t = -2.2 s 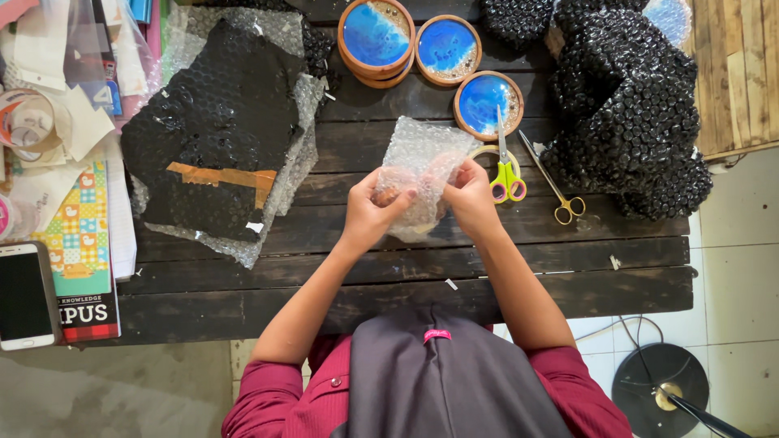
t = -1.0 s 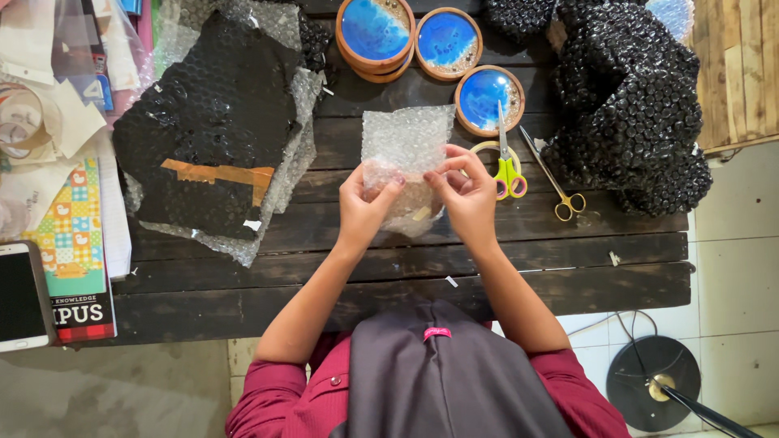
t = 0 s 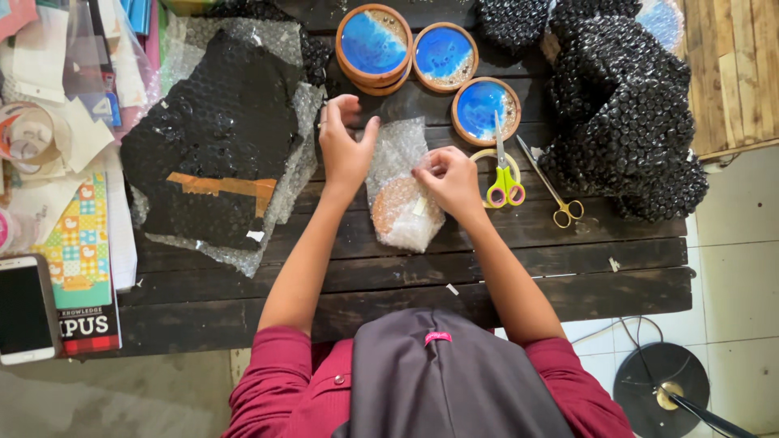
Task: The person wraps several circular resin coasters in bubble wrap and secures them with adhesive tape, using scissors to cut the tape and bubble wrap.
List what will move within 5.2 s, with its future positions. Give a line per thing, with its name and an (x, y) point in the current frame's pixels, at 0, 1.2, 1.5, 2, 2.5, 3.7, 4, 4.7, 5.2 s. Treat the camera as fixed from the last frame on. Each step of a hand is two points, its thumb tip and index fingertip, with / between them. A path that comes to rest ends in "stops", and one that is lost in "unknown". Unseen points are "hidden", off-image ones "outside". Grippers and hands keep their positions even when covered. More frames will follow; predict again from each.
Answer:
left hand: (378, 124)/(359, 107) (413, 154)/(403, 136) (405, 145)/(396, 126) (368, 162)/(357, 156) (386, 179)/(380, 178) (394, 192)/(400, 174) (396, 199)/(398, 177) (408, 207)/(396, 192) (407, 205)/(398, 181)
right hand: (415, 172)/(426, 169) (413, 182)/(416, 169) (416, 187)/(408, 173) (407, 191)/(404, 173) (404, 192)/(403, 173) (412, 167)/(404, 152) (401, 166)/(412, 147) (406, 170)/(409, 161) (415, 202)/(423, 204)

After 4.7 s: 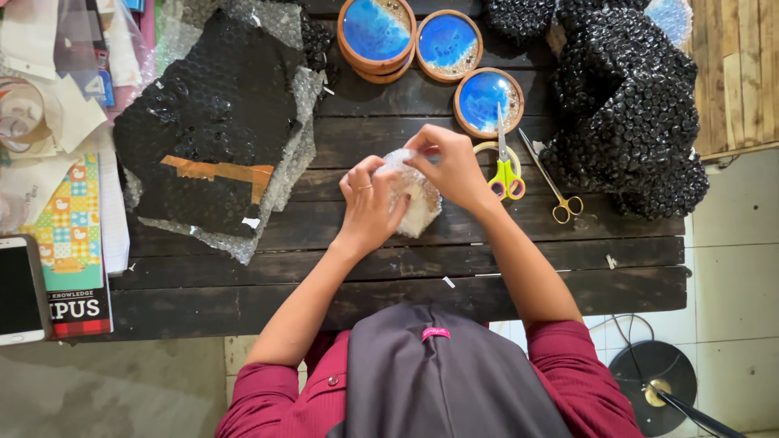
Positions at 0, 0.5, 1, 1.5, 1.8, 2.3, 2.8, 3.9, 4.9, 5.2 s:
green-handled scissors: (504, 165) (504, 165) (504, 165) (504, 165) (504, 165) (504, 165) (497, 158) (488, 187) (518, 223) (508, 232)
roll of adhesive tape: (492, 169) (492, 169) (492, 169) (492, 169) (492, 169) (492, 169) (492, 169) (472, 165) (486, 163) (488, 163)
left hand: (406, 198)/(395, 182) (406, 196)/(398, 171) (415, 226)/(410, 190) (413, 234)/(411, 196) (410, 233)/(410, 198) (427, 235)/(411, 197) (422, 201)/(421, 191) (448, 169)/(444, 165) (455, 184)/(456, 184) (458, 186)/(458, 186)
right hand: (407, 160)/(410, 150) (414, 193)/(422, 195) (423, 204)/(424, 201) (422, 222)/(416, 195) (415, 225)/(414, 200) (469, 197)/(463, 178) (489, 184)/(502, 169) (455, 194)/(477, 180) (488, 235)/(499, 220) (502, 262)/(504, 252)

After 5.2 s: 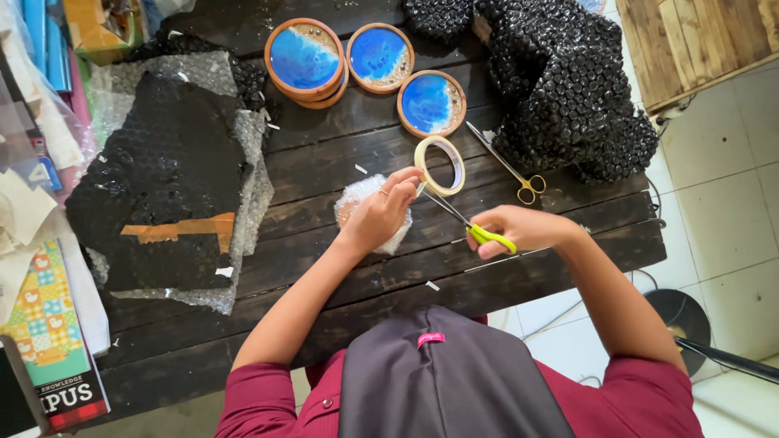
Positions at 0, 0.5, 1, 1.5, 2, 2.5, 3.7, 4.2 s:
green-handled scissors: (472, 227) (467, 217) (458, 209) (460, 210) (459, 201) (466, 157) stops
roll of adhesive tape: (439, 165) (441, 166) (444, 169) (442, 172) (463, 162) stops
small piece of tape: hidden hidden hidden hidden (410, 198) (413, 193) (414, 177) (410, 183)
left hand: (415, 194)/(415, 194) (415, 196)/(414, 198) (420, 197)/(418, 201) (418, 194)/(416, 198) (407, 191)/(403, 192) (408, 186)/(405, 186) (405, 186)/(397, 178) (403, 184)/(397, 178)
right hand: (474, 257)/(476, 246) (469, 243)/(474, 235) (459, 229)/(463, 232) (461, 234)/(470, 232) (453, 214)/(456, 231) (472, 182)/(492, 170) (415, 178)/(415, 171) (410, 182)/(411, 173)

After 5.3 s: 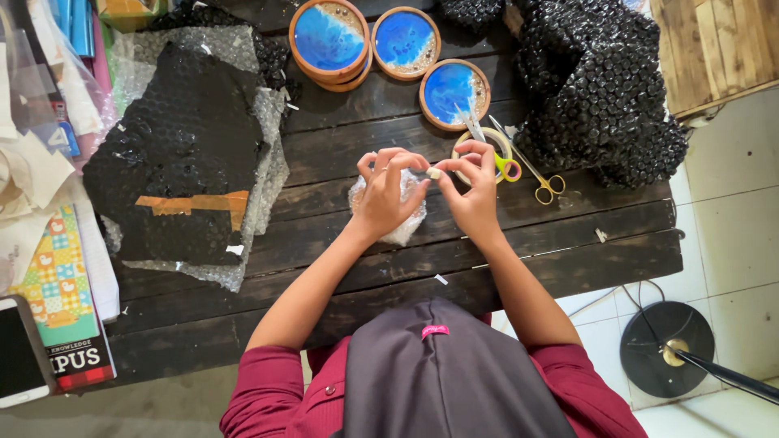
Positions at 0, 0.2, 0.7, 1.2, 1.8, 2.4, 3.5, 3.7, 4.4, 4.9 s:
coaster in clear bubble wrap: (388, 207) (389, 206) (389, 207) (389, 204) (389, 202) (383, 203) (389, 182) (388, 181) (393, 186) (392, 188)
left hand: (426, 179)/(418, 171) (423, 175)/(416, 169) (423, 181)/(416, 169) (397, 202)/(394, 161) (390, 201)/(396, 188) (405, 239)/(394, 200) (374, 185)/(384, 170) (376, 184)/(387, 158) (397, 197)/(396, 172) (395, 195)/(392, 175)
right hand: (436, 171)/(438, 166) (431, 173)/(433, 167) (442, 170)/(444, 168) (410, 234)/(412, 238) (405, 225)/(410, 231) (408, 208)/(411, 210) (417, 166)/(418, 170) (413, 168)/(413, 171) (404, 168)/(410, 164) (396, 180)/(406, 181)

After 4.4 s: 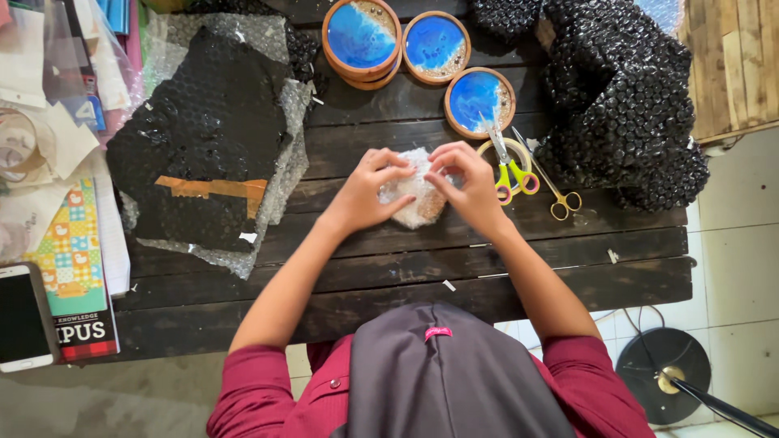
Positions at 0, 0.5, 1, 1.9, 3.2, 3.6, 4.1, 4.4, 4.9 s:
coaster in clear bubble wrap: (413, 189) (409, 191) (406, 192) (407, 188) (410, 188) (403, 148) (389, 158) (389, 157) (433, 82)
left hand: (414, 200)/(416, 175) (413, 198)/(412, 178) (411, 198)/(412, 179) (411, 195)/(409, 182) (411, 196)/(395, 180) (373, 171)/(370, 148) (365, 169)/(366, 146) (368, 175)/(367, 150) (360, 169)/(362, 133)
right hand: (425, 172)/(432, 168) (417, 184)/(426, 185) (414, 185)/(425, 186) (422, 172)/(427, 173) (415, 180)/(433, 156) (415, 165)/(417, 157) (419, 173)/(438, 132) (425, 169)/(432, 135) (463, 102)/(475, 83)

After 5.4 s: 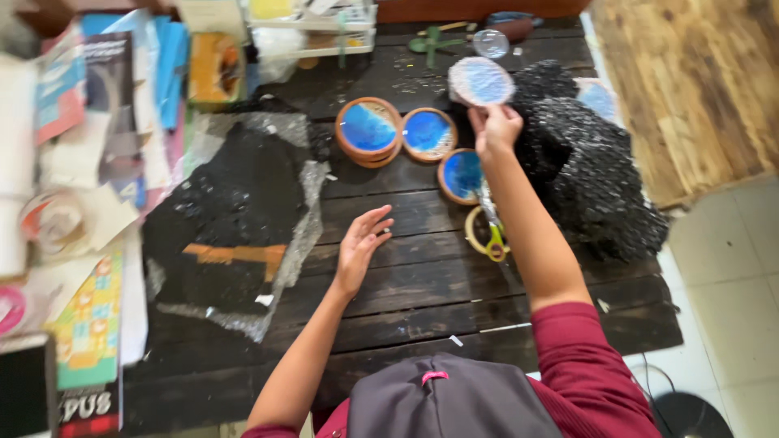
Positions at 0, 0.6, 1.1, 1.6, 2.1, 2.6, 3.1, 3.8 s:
black bubble wrap sheet with brown tape: (226, 213) (226, 213) (208, 221) (209, 214) (208, 211) (203, 217) (230, 210) (219, 219)
clear bubble wrap sheet: (310, 201) (310, 201) (310, 201) (287, 200) (298, 204) (300, 202) (371, 174) (434, 199)
left hand: (375, 234)/(381, 209) (335, 229)/(330, 211) (256, 225)/(244, 211) (256, 218)/(250, 213) (260, 229)/(251, 208) (249, 232)/(240, 212) (317, 223)/(281, 202) (319, 270)/(299, 234)
right hand: (488, 101)/(502, 101) (385, 231)/(388, 212) (323, 236)/(316, 214) (289, 236)/(295, 231) (308, 223)/(312, 222) (351, 225)/(331, 222) (414, 201)/(424, 186) (413, 248)/(408, 249)

